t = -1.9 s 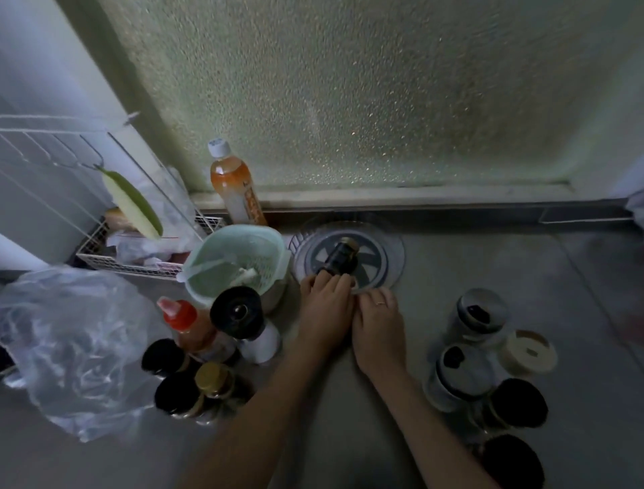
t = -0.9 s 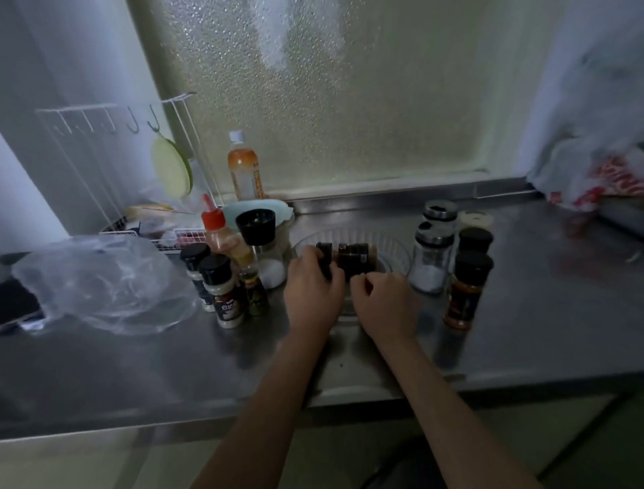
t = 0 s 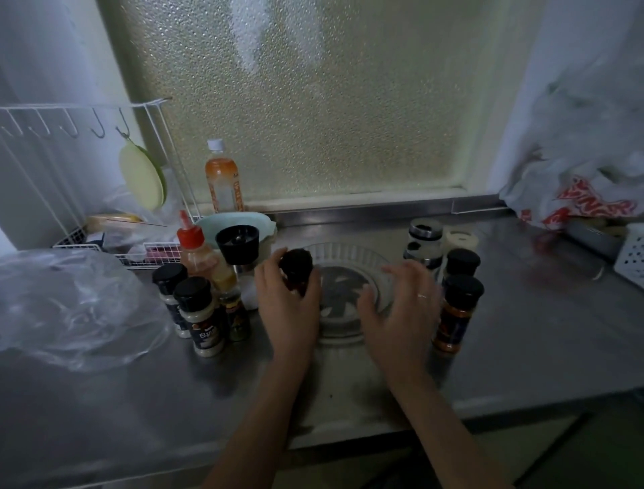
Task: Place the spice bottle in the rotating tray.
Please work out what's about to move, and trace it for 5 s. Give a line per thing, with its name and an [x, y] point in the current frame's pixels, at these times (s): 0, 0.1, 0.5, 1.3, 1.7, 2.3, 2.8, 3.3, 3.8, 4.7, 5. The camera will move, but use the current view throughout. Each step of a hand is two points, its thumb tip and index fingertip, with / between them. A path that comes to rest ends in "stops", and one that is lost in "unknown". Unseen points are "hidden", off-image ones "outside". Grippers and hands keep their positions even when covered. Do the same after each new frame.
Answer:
black-capped brown spice bottle: [296, 276] [298, 275] [303, 276] [317, 238] stops
black-capped red spice bottle: [456, 315] [457, 313] [461, 306] [298, 248] stops
steel-lidded glass salt shaker: [422, 262] [422, 262] [422, 262] [422, 262] [415, 277] [365, 261] [329, 284] [308, 243] stops
small gold-capped bottle: [233, 311] [233, 311] [233, 311] hidden hidden [281, 287] [298, 272] [279, 245] stops
black-capped spice bottle with dark label: [460, 265] [460, 265] [460, 265] [460, 265] [460, 265] [460, 265] [460, 265] [455, 281] [458, 269] [327, 294] [334, 291]
black-capped onion powder bottle: [201, 317] [201, 317] [201, 317] [201, 317] [201, 317] [201, 317] [201, 317] [202, 330] [209, 287] [295, 274] [301, 271]
left hand: [315, 269]/[288, 252] [314, 267]/[287, 248] [318, 284]/[296, 271] [262, 292]/[236, 259] [254, 286]/[231, 252] [269, 272]/[256, 249] [306, 273]/[290, 241] [229, 289]/[174, 262] [229, 276]/[164, 268] [313, 272]/[278, 238] [319, 270]/[285, 241]
right hand: [369, 283]/[380, 274] [411, 279]/[447, 263] [434, 294]/[473, 277] [414, 255]/[427, 230] [402, 262]/[423, 247] [348, 249]/[375, 220] [339, 271]/[346, 246] [441, 287]/[470, 270] [430, 273]/[467, 254] [342, 307]/[345, 282] [343, 310]/[345, 284]

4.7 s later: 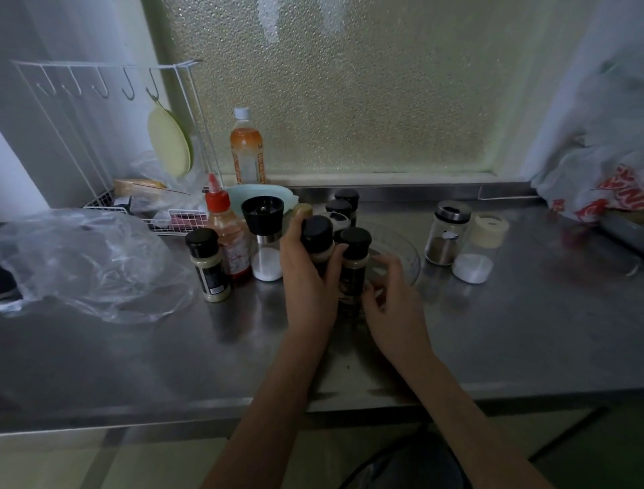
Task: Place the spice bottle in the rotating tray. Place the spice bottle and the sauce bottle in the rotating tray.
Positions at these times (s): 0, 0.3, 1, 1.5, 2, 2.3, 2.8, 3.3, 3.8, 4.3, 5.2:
black-capped spice bottle with dark label: [352, 267] [360, 264] [365, 255] [329, 216] stops
black-capped onion powder bottle: [318, 247] [324, 245] [335, 248] [324, 259] stops
black-capped pale spice bottle: [208, 265] [208, 265] [208, 265] [212, 259] [214, 253] [275, 229] [304, 235] [305, 199] [305, 199] [305, 199] hidden
beige-capped salt shaker: [480, 249] [480, 249] [480, 249] [480, 249] [486, 226] [395, 242] [386, 255] [347, 257] stops
red-capped sauce bottle: [228, 236] [228, 236] [228, 236] [228, 236] [228, 236] [228, 236] [228, 236] [224, 224] [203, 215] [256, 214] [298, 221]
black-topped glass salt grinder: [266, 238] [266, 238] [266, 238] [266, 238] [266, 238] [266, 238] [266, 238] [266, 238] [258, 239] [394, 179] [394, 246]
left hand: [337, 246]/[305, 209] [343, 245]/[311, 213] [346, 257]/[341, 218] [253, 252]/[203, 230] [228, 259]/[205, 261] [288, 237]/[260, 225] [308, 246]/[309, 234] [246, 235]/[200, 226] [239, 230]/[208, 225] [292, 233]/[263, 223] [315, 240]/[298, 223]
right hand: [363, 283]/[368, 259] [364, 287]/[367, 261] [351, 289]/[359, 251] [474, 257]/[526, 238] [449, 233]/[487, 215] [373, 249]/[393, 230] [370, 264]/[389, 238] [346, 194]/[365, 171] [228, 224]/[247, 197] [391, 139]/[414, 116] [448, 206]/[469, 183]

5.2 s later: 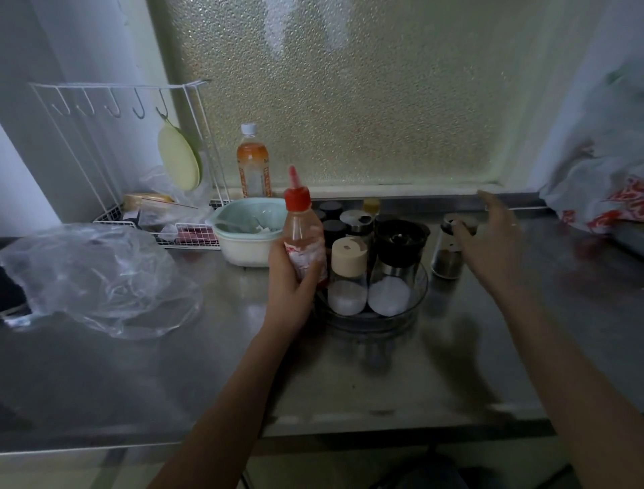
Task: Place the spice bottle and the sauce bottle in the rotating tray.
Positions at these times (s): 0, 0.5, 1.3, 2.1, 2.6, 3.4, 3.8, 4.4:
beige-capped salt shaker: [348, 276] [348, 276] [348, 276] hidden hidden hidden [362, 224] [367, 229]
red-capped sauce bottle: [303, 238] [320, 242] [310, 243] stops
steel-lidded glass pepper shaker: [451, 248] [452, 248] [486, 225] [353, 267] [351, 260] [349, 269] [347, 270] [356, 278]
left hand: [319, 255]/[303, 238] [335, 259]/[325, 238] [373, 295]/[358, 307] [361, 299]/[337, 262] [360, 293]/[335, 246] [359, 294]/[334, 269] [359, 294]/[332, 264] [368, 299]/[337, 272]
right hand: [454, 220]/[476, 197] [440, 236]/[464, 218] [484, 205]/[531, 182] [337, 267]/[361, 235] [337, 258]/[363, 236] [359, 226]/[363, 227] [337, 231]/[372, 232] [347, 206]/[357, 185]

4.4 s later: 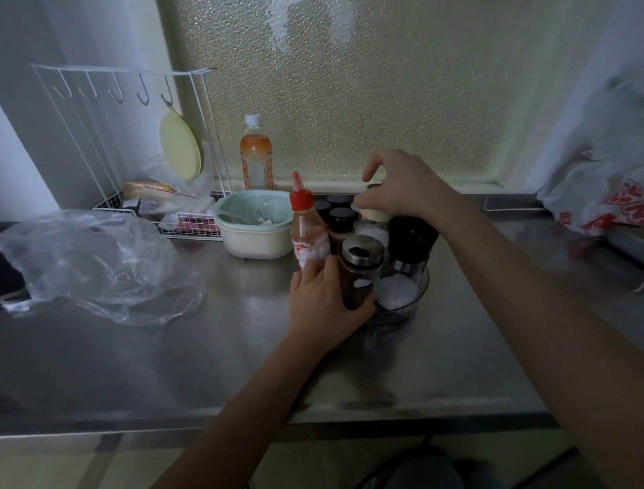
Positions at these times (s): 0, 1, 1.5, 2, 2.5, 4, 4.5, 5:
steel-lidded glass salt shaker: hidden hidden [389, 218] [392, 209] [354, 232] [328, 260] stops
beige-capped salt shaker: [372, 224] [336, 216] [311, 246] [386, 303] [356, 284] [362, 268] [352, 279] [356, 282]
red-capped sauce bottle: [309, 232] [309, 232] [309, 232] [309, 232] [309, 232] [309, 232] [309, 232] [351, 206]
black-topped glass salt grinder: [404, 262] [404, 262] [404, 262] [365, 254] [310, 246] [270, 247] [278, 247] [275, 242]
steel-lidded glass pepper shaker: [359, 272] [339, 276] [334, 244] [329, 213] stops
left hand: [371, 292]/[340, 266] [365, 262]/[302, 217] [339, 261]/[319, 246] [396, 322]/[393, 283] [384, 295]/[355, 248] [314, 260]/[299, 228] [312, 264]/[308, 227] [314, 256]/[295, 212]
right hand: [353, 200]/[363, 179] [310, 173]/[331, 167] [380, 222]/[384, 203] [372, 208]/[390, 184] [340, 243]/[342, 214] [343, 266]/[357, 234] [332, 269]/[351, 244] [346, 187]/[368, 170]

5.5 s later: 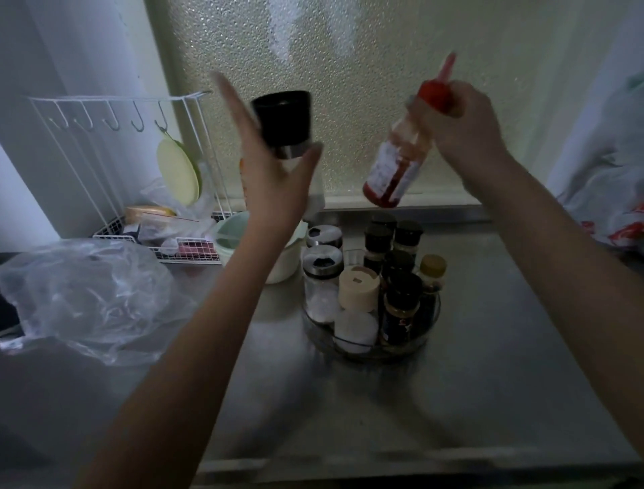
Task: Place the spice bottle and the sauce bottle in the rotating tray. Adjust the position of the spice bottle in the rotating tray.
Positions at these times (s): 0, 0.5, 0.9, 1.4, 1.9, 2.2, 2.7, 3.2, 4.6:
small gold-capped bottle: [430, 287] [430, 287] [430, 287] [430, 287] [430, 287] [430, 287] [430, 287] [430, 287] [334, 304]
red-capped sauce bottle: [404, 149] [429, 185] [422, 193] [464, 199] [570, 264] [468, 289] [424, 303] [331, 280] [331, 280]
black-topped glass salt grinder: [290, 149] [355, 217] [350, 236] [427, 246] stops
left hand: [316, 143]/[219, 85] [367, 209]/[351, 183] [354, 241]/[358, 191] [454, 305]/[427, 265] [401, 248]/[401, 221] [365, 261]/[377, 237] [354, 248]/[373, 231] [319, 290]/[312, 281] [357, 293]/[328, 284]
right hand: [407, 97]/[416, 95] [425, 140]/[439, 140] [416, 150]/[430, 152] [478, 150]/[484, 157] [571, 199]/[577, 202] [448, 241]/[458, 229] [394, 267]/[413, 257] [435, 340]/[424, 324] [388, 363]/[381, 314]

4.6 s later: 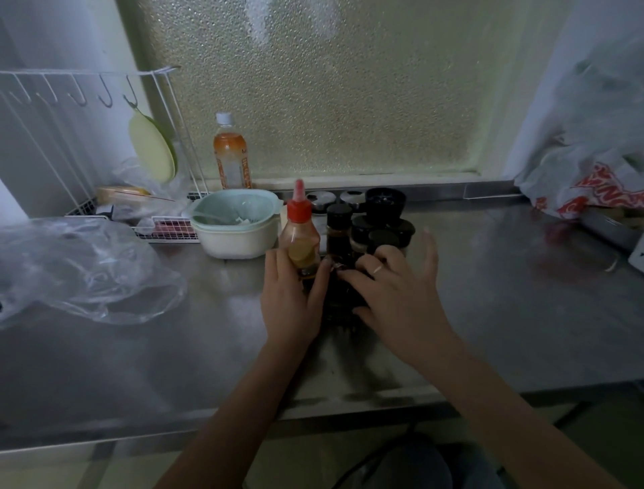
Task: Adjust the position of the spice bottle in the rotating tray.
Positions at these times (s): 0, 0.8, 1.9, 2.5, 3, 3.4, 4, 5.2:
clear round rotating tray: [347, 292] [347, 292] [347, 292] [347, 286] [349, 278] [349, 287] [344, 286] [341, 263]
small gold-capped bottle: [305, 264] [303, 268] [315, 281] [323, 281] [338, 291] [438, 248] [374, 253] [380, 235]
black-capped spice bottle with dark label: [382, 250] [374, 266] [390, 255] [373, 258] stops
left hand: [327, 257]/[302, 252] [325, 265]/[302, 255] [334, 277]/[318, 266] [343, 281]/[325, 265] [355, 291]/[341, 266] [336, 286]/[324, 307] [317, 281]/[307, 295] [348, 286]/[338, 288]
right hand: [357, 321]/[351, 278] [422, 213]/[419, 208] [395, 261]/[414, 244] [367, 275]/[382, 276] [339, 301]/[343, 271] [417, 257]/[427, 249] [366, 275]/[383, 272] [366, 282]/[370, 284]

